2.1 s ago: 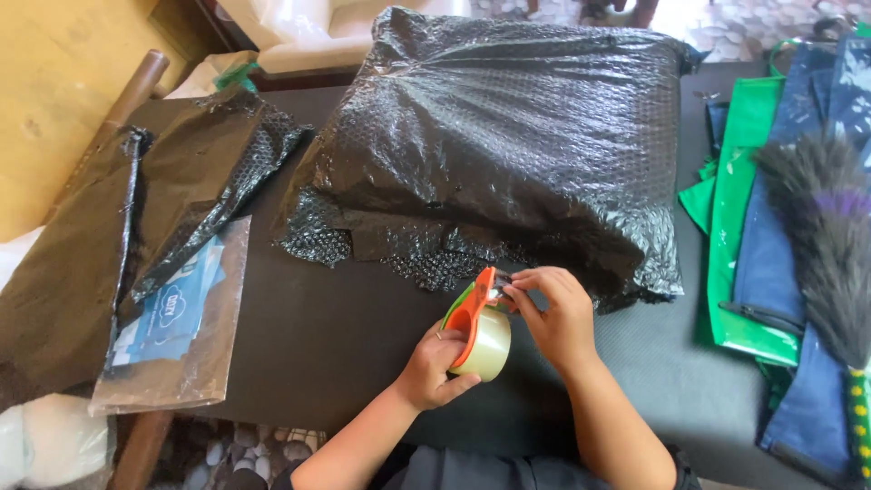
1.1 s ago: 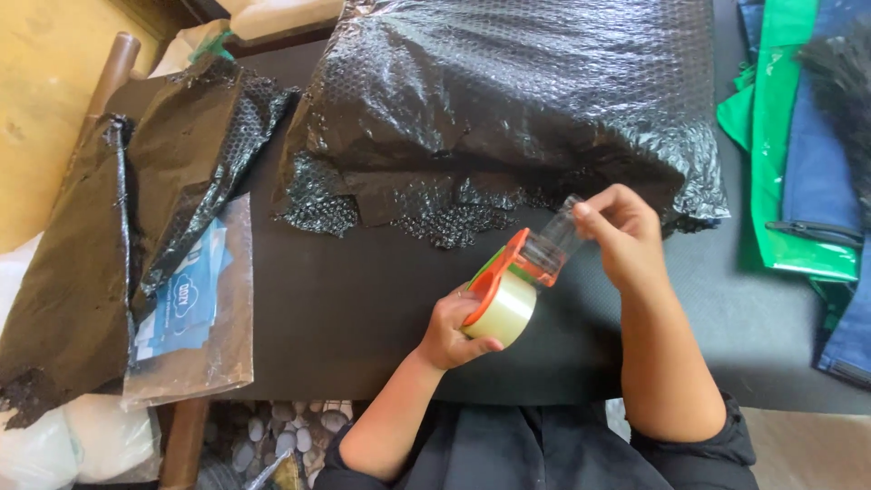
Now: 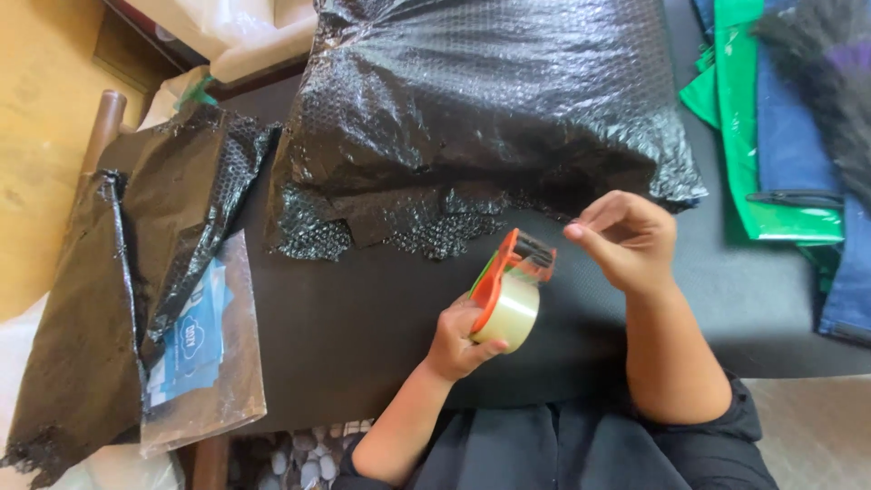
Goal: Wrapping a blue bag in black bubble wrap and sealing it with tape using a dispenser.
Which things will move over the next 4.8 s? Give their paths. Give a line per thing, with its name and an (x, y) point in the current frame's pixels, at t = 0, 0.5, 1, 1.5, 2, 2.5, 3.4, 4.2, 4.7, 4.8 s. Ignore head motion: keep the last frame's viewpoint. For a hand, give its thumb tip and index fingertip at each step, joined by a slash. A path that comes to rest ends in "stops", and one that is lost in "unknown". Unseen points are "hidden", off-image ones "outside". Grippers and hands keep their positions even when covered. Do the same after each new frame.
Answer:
orange and green tape dispenser with clear tape: (510, 294) (515, 305) (521, 311) (515, 305) (515, 306) (514, 306) (517, 309) (502, 306) (519, 312) (524, 313)
piece of clear tape: (558, 229) (565, 228) (552, 235) (546, 243) (552, 231) (542, 242) (548, 232) (560, 235) (868, 385) outside
left hand: (510, 348)/(497, 331) (511, 353)/(496, 338) (518, 363)/(503, 349) (510, 361)/(501, 343) (512, 363)/(498, 346) (520, 362)/(504, 346) (518, 365)/(500, 349) (495, 363)/(487, 342) (513, 360)/(499, 340) (517, 362)/(521, 320)
right hand: (561, 225)/(585, 235) (561, 201)/(580, 210) (534, 220)/(553, 226) (519, 236)/(538, 239) (537, 209)/(555, 217) (514, 241)/(532, 243) (528, 220)/(546, 225) (547, 232)/(555, 219) outside outside

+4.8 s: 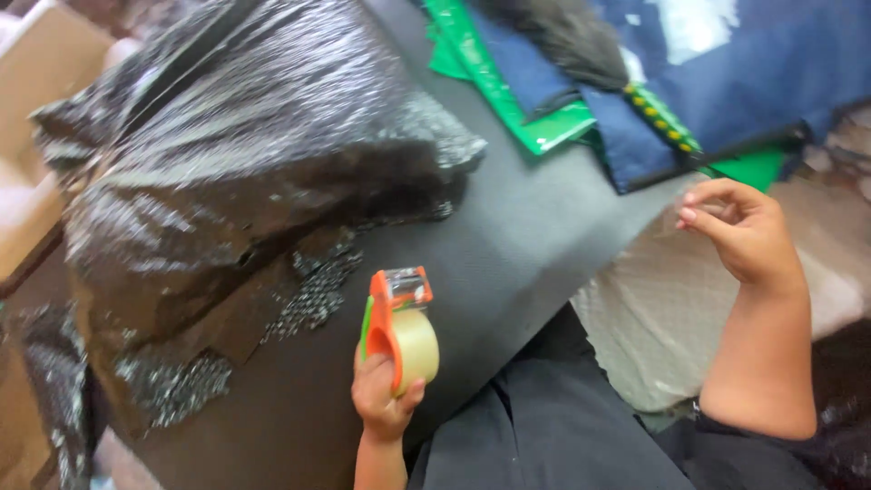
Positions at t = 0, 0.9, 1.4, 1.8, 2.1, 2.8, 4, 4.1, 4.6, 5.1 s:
orange and green tape dispenser with clear tape: (401, 333) (409, 334) (404, 332) (392, 337) (400, 341) (410, 340) (419, 347) (418, 346) (416, 347) (405, 348)
piece of clear tape: (676, 215) (667, 219) (653, 206) stops
piece of clear tape: hidden hidden hidden hidden hidden hidden (451, 290) (450, 278) (436, 272) (401, 423)
left hand: (418, 381)/(404, 340) (426, 381)/(406, 379) (420, 378)/(406, 372) (400, 381)/(400, 350) (408, 387)/(407, 376) (430, 386)/(415, 387) (422, 411)/(410, 384) (420, 410)/(410, 383) (407, 408)/(407, 382) (403, 406)/(400, 384)
right hand: (684, 214)/(691, 205) (658, 203)/(683, 183) (662, 196)/(706, 181) (505, 255)/(510, 233) (412, 290)/(404, 267) (437, 298)/(444, 296) (463, 270)/(474, 270) (458, 260)/(469, 259) (442, 267)/(451, 254) (428, 408)/(453, 394)

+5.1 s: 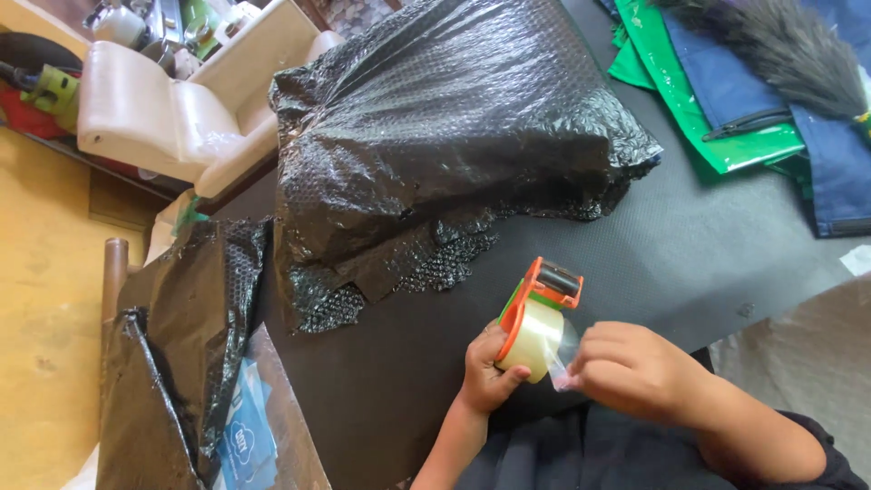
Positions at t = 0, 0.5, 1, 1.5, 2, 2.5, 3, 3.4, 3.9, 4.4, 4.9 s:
orange and green tape dispenser with clear tape: (536, 324) (542, 340) (547, 341) (552, 336) (549, 342) (552, 337) (554, 339) (546, 330) (542, 314) (545, 319) (540, 328)
piece of clear tape: (563, 365) (595, 274) (586, 279) (587, 276) (581, 279) (787, 287) (824, 294) (828, 282) (830, 296) stops
left hand: (527, 373)/(520, 357) (537, 393)/(511, 378) (544, 391)/(528, 376) (541, 382)/(526, 374) (539, 385)/(508, 383) (543, 379)/(532, 370) (543, 387)/(538, 356) (533, 377)/(527, 354) (555, 373)/(534, 345) (565, 377)/(549, 354) (542, 372)/(527, 364)
right hand: (561, 378)/(590, 374) (600, 260)/(621, 260) (572, 262)/(589, 264) (570, 272)/(590, 274) (563, 273)/(591, 277) (791, 259)/(827, 284) (832, 269)/(856, 303) (833, 286)/(828, 312) (616, 294)/(635, 254) (567, 279)/(582, 285) (570, 306)/(585, 308)

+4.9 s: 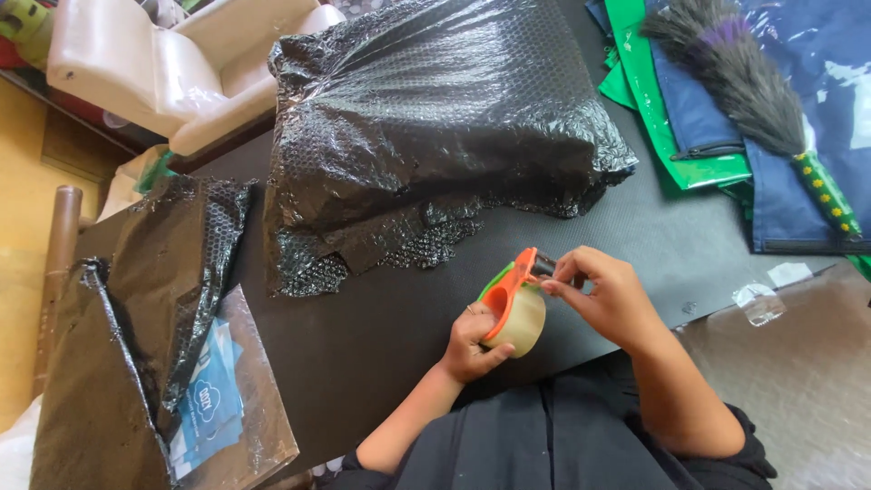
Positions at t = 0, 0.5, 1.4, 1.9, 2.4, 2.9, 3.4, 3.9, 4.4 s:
piece of clear tape: hidden (573, 305) (575, 268) (582, 288) (562, 275) (572, 288) (700, 321) (690, 299) (700, 281)
left hand: (512, 346)/(498, 340) (508, 364)/(494, 350) (498, 348)/(497, 342) (497, 357)/(489, 347) (512, 361)/(500, 344) (508, 346)/(496, 339) (499, 347)/(498, 324) (478, 340)/(461, 303) outside
right hand: (547, 283)/(560, 285) (583, 300)/(598, 306) (574, 258)/(599, 258) (585, 278)/(618, 286) (560, 264)/(578, 266) (572, 280)/(585, 277) (717, 324)/(719, 303) (703, 315)/(726, 283) outside

